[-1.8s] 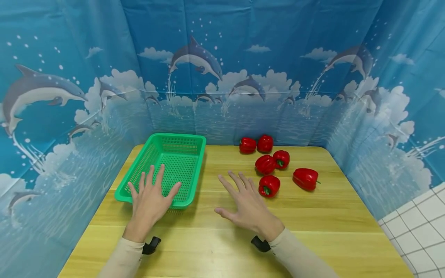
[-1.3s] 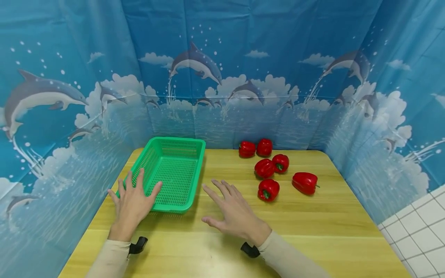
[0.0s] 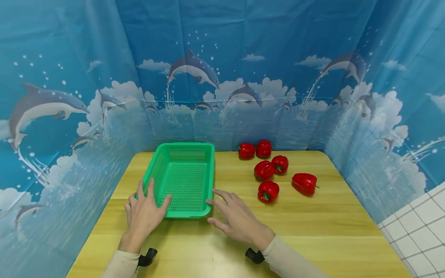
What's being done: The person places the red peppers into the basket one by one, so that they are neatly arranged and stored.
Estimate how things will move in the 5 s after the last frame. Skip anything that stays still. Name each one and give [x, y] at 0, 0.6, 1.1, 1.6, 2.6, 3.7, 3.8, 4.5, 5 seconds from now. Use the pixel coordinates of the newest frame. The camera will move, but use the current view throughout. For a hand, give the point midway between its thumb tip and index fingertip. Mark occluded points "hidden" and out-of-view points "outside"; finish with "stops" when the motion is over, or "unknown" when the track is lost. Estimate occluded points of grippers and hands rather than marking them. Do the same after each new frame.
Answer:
green plastic basket: [179, 178] [193, 179] [200, 182] [208, 184] [211, 184] stops
left hand: [168, 186] [173, 187] [180, 187] [188, 187] [191, 187] stops
right hand: [214, 210] [228, 209] [237, 211] [245, 214] [251, 206] [269, 194] stops

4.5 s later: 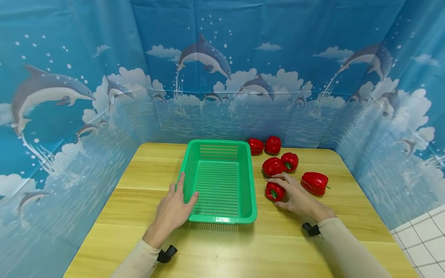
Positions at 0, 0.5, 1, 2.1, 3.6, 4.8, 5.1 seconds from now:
red bell pepper: [275, 192] [276, 191] [276, 191] [274, 182] [238, 154] [220, 153] [215, 154]
right hand: [277, 192] [278, 192] [278, 191] [277, 183] [239, 154] [223, 152] [218, 153]

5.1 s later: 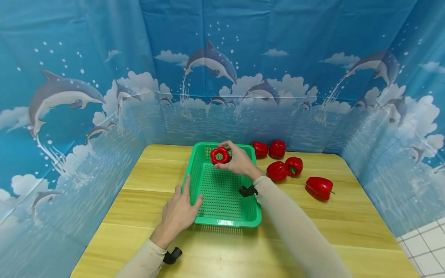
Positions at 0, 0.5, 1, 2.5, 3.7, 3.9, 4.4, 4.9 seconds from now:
red bell pepper: [220, 157] [218, 155] [214, 156] [208, 161] stops
right hand: [224, 156] [221, 154] [218, 156] [219, 157] [231, 154] [235, 157] [248, 161] [265, 162]

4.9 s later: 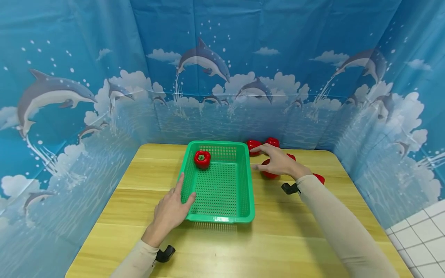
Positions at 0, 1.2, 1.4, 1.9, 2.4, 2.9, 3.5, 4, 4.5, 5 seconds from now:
right hand: [258, 160] [270, 168] [271, 169] [271, 169] [272, 168] [271, 169] [269, 167] [269, 166] [267, 165] [267, 163]

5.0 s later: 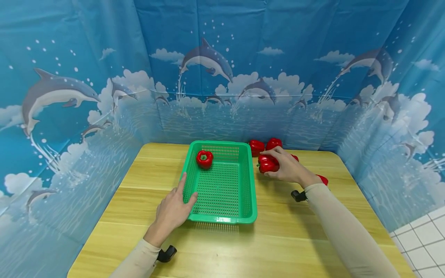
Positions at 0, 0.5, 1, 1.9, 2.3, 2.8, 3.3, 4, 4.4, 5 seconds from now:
red bell pepper: [268, 164] [267, 162] [265, 160] [260, 158] [258, 157] [253, 157] [247, 157] [239, 155] [235, 154] [229, 153]
right hand: [270, 163] [268, 161] [267, 159] [262, 157] [260, 157] [254, 157] [249, 157] [241, 155] [237, 154] [232, 152]

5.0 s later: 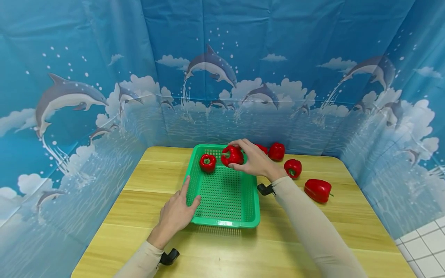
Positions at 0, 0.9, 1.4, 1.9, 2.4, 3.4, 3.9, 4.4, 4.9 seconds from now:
red bell pepper: [232, 157] [224, 155] [222, 155] [221, 156] [221, 159] [224, 160] stops
right hand: [235, 156] [228, 154] [226, 152] [226, 154] [227, 157] [230, 159] stops

